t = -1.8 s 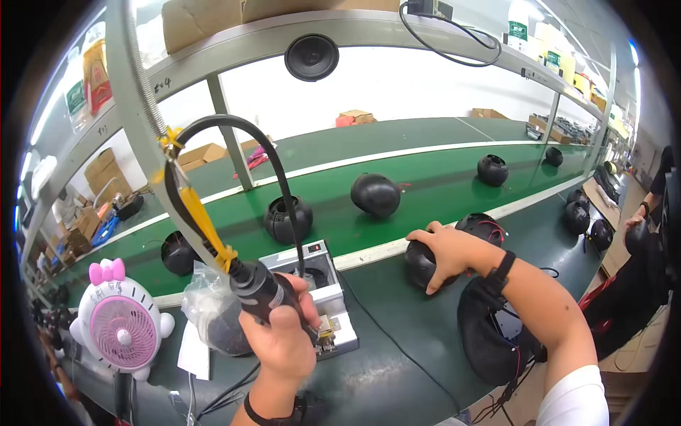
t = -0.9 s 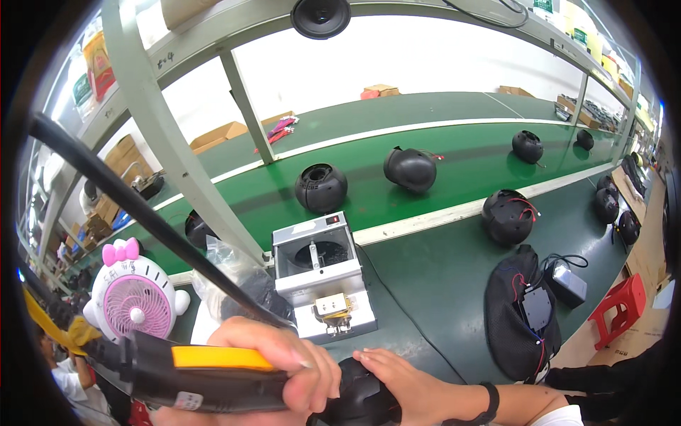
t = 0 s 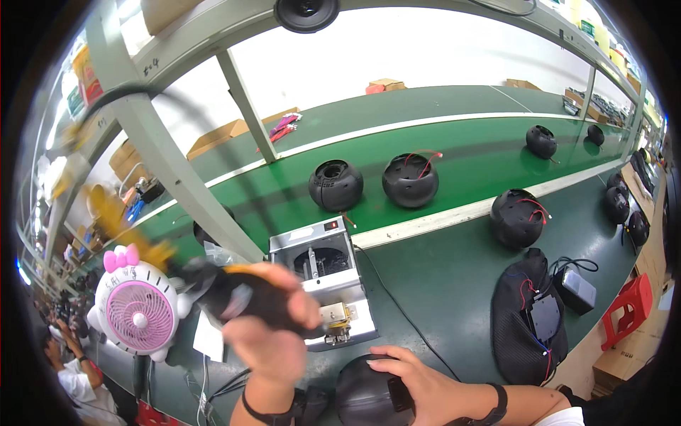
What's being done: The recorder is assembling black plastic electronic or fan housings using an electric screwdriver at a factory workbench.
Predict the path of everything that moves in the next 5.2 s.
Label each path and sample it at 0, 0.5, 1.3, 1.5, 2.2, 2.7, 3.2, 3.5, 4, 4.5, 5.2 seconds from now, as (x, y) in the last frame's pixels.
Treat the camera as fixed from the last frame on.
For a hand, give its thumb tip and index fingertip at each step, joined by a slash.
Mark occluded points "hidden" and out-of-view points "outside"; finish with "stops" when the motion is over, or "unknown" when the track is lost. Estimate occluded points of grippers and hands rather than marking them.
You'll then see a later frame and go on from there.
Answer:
black and yellow electric screwdriver: (255, 301) (188, 363) (281, 340) (225, 352) (167, 377) (262, 372) (265, 379) outside (216, 327) (245, 343) (250, 421)
round black plastic housing: (373, 392) (369, 401) (364, 400) (361, 419) (369, 417) (382, 412) (372, 413) (379, 411) (389, 408) (374, 414) (359, 407)
left hand: (215, 341)/(276, 273) (126, 397)/(243, 347) (278, 391)/(335, 324) (199, 419)/(302, 308) (114, 416)/(245, 365) (215, 425)/(324, 356) (249, 419)/(287, 350) outside/(307, 355) (232, 338)/(214, 264) (167, 366)/(293, 316) outside/(283, 385)
right hand: outside/(375, 365) outside/(377, 373) (380, 405)/(391, 365) outside/(395, 395) outside/(387, 388) outside/(402, 384) outside/(400, 395) outside/(362, 402) outside/(366, 363) outside/(362, 381) outside/(359, 379)

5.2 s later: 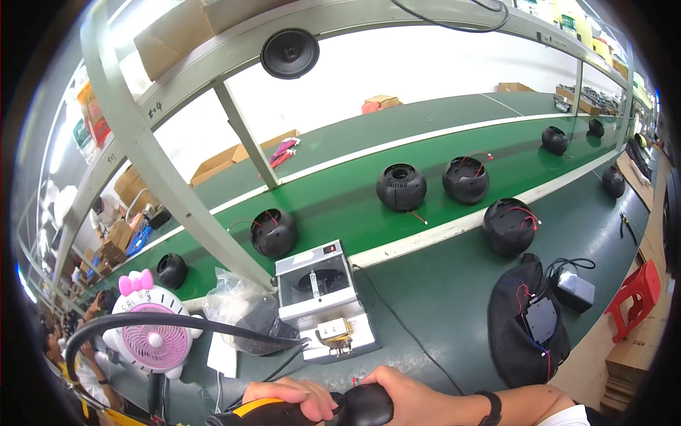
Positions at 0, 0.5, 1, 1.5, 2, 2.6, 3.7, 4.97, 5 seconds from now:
black and yellow electric screwdriver: (266, 415) (189, 393) (195, 353) (209, 368) (209, 382) (205, 361) (191, 366) (191, 314) (201, 315)
round black plastic housing: (364, 407) (407, 401) (391, 213) (416, 214) stops
round black plastic housing: (273, 233) (273, 233) (273, 233) (273, 233) (273, 233) (273, 233) (273, 233) (409, 340) (418, 346)
left hand: outside/(296, 386) outside/(248, 375) (161, 377)/(225, 330) (168, 386)/(226, 341) (156, 408)/(217, 344) (226, 377)/(256, 347) (159, 395)/(226, 343) (198, 313)/(231, 280) (186, 319)/(236, 287)
right hand: outside/(366, 385) (415, 413)/(393, 381) (386, 240)/(389, 198) (380, 303)/(387, 297) (492, 358)/(487, 349) (488, 361)/(493, 353) (348, 288)/(348, 280) (462, 303)/(426, 297) (469, 326)/(430, 315)

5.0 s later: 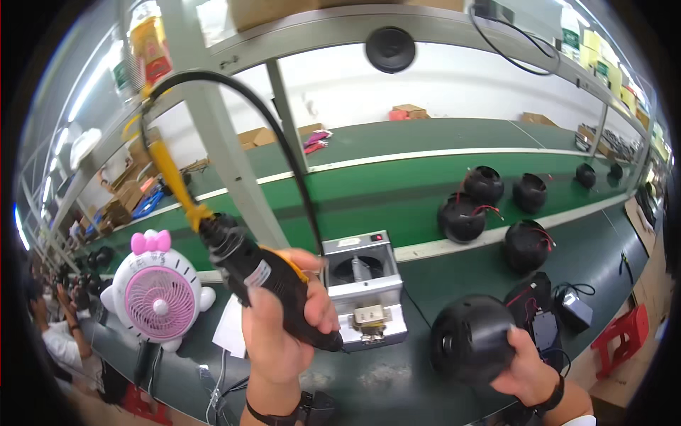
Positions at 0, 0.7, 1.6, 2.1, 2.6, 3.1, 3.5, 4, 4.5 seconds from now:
black and yellow electric screwdriver: (275, 285) (302, 378) (427, 374) (355, 295) (336, 301) (332, 377) (374, 376) (352, 375) (341, 327)
round black plastic housing: (472, 340) (421, 396) (435, 369) (445, 379) (443, 379) (438, 389) (430, 385) (461, 389) (455, 386)
left hand: (265, 288)/(314, 260) (183, 423)/(359, 351) outside/(454, 360) (300, 301)/(368, 274) (258, 314)/(358, 281) (225, 401)/(383, 335) (306, 411)/(411, 350) (244, 415)/(393, 352) (238, 336)/(383, 303)
right hand: (512, 327)/(471, 316) (410, 421)/(424, 368) (402, 406)/(425, 345) (420, 410)/(424, 348) (433, 393)/(420, 347) (431, 420)/(423, 356) (417, 409)/(423, 349) outside/(433, 368) (441, 417)/(441, 369)

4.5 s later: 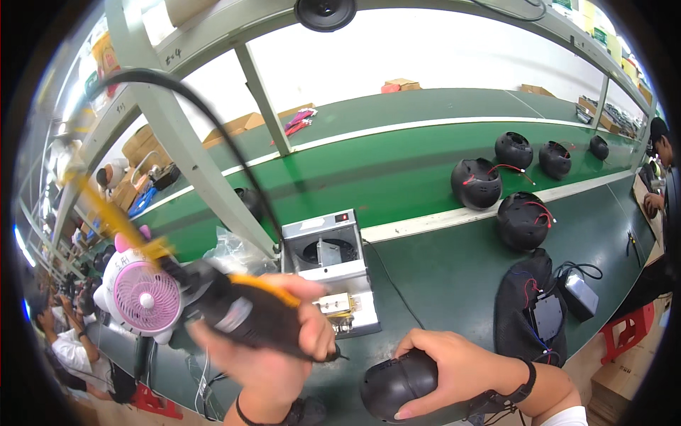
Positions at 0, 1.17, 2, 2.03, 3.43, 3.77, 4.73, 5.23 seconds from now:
black and yellow electric screwdriver: (255, 314) (268, 269) (268, 364) (266, 368) (174, 288) (141, 312) (225, 281) (245, 272)
round black plastic housing: (476, 183) (476, 183) (476, 183) (476, 183) (497, 179) (502, 174) (508, 175) (508, 175)
round black plastic housing: (400, 386) (368, 389) (383, 371) (388, 369) (423, 179) stops
left hand: (163, 322)/(305, 289) (193, 279)/(312, 262) (195, 376)/(304, 350) (198, 382)/(302, 349) (129, 350)/(276, 306) (93, 354)/(200, 283) (157, 299)/(273, 236) (185, 320)/(306, 248)
right hand: (401, 414)/(403, 359) outside/(385, 363) (390, 424)/(388, 356) (387, 423)/(385, 356) (484, 172)/(495, 175) (490, 173)/(493, 165) (501, 204)/(505, 170) (526, 256)/(516, 191)

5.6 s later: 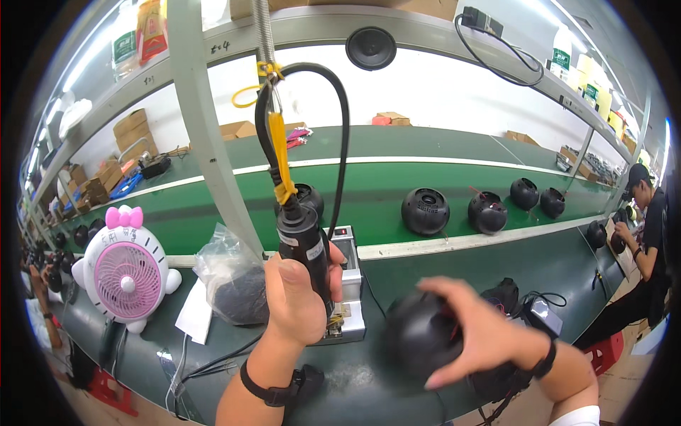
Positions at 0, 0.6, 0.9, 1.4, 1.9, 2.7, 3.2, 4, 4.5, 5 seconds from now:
black and yellow electric screwdriver: (306, 256) (299, 263) (271, 286) (343, 353) (364, 311) (276, 290) (309, 312) (265, 281) (239, 289) (296, 267)
round black plastic housing: (426, 335) (363, 388) (360, 392) (369, 394) (373, 359) (368, 381) (371, 378) (371, 388) (375, 381) (379, 381)
left hand: (271, 272)/(333, 258) (261, 288)/(329, 262) (191, 294)/(333, 270) (315, 337)/(372, 325) (317, 339)/(380, 314) (223, 285)/(330, 282) (241, 333)/(355, 305) (241, 322)/(316, 259) (236, 330)/(294, 251) (283, 290)/(330, 265)
right hand: (436, 381)/(427, 285) outside/(366, 354) outside/(363, 360) (353, 407)/(341, 356) (382, 405)/(367, 336) outside/(378, 345) outside/(380, 342) (392, 422)/(375, 361) (388, 415)/(382, 356) (391, 409)/(381, 358)

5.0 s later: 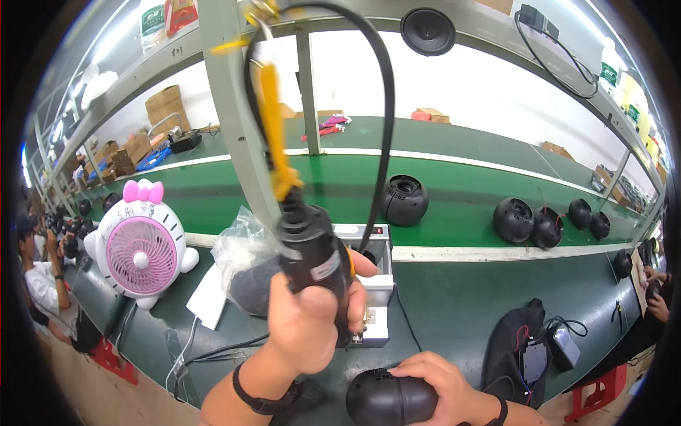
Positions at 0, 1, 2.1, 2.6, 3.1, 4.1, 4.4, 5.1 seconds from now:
black and yellow electric screwdriver: (319, 266) (341, 343) (351, 318) (389, 318) (323, 272) stops
round black plastic housing: (392, 397) (399, 395) (394, 387) (395, 381) (463, 349) (504, 220) stops
left hand: (301, 309)/(360, 270) (320, 390)/(386, 331) (347, 355)/(381, 318) (355, 365)/(409, 343) (288, 387)/(263, 350) (273, 388)/(263, 382) (276, 387)/(263, 383) (216, 300)/(204, 287)
right hand: (398, 425)/(398, 373) outside/(404, 359) (396, 411)/(399, 352) (419, 397)/(403, 347) (469, 338)/(469, 297) (468, 271)/(492, 249) (449, 293)/(463, 270) unknown

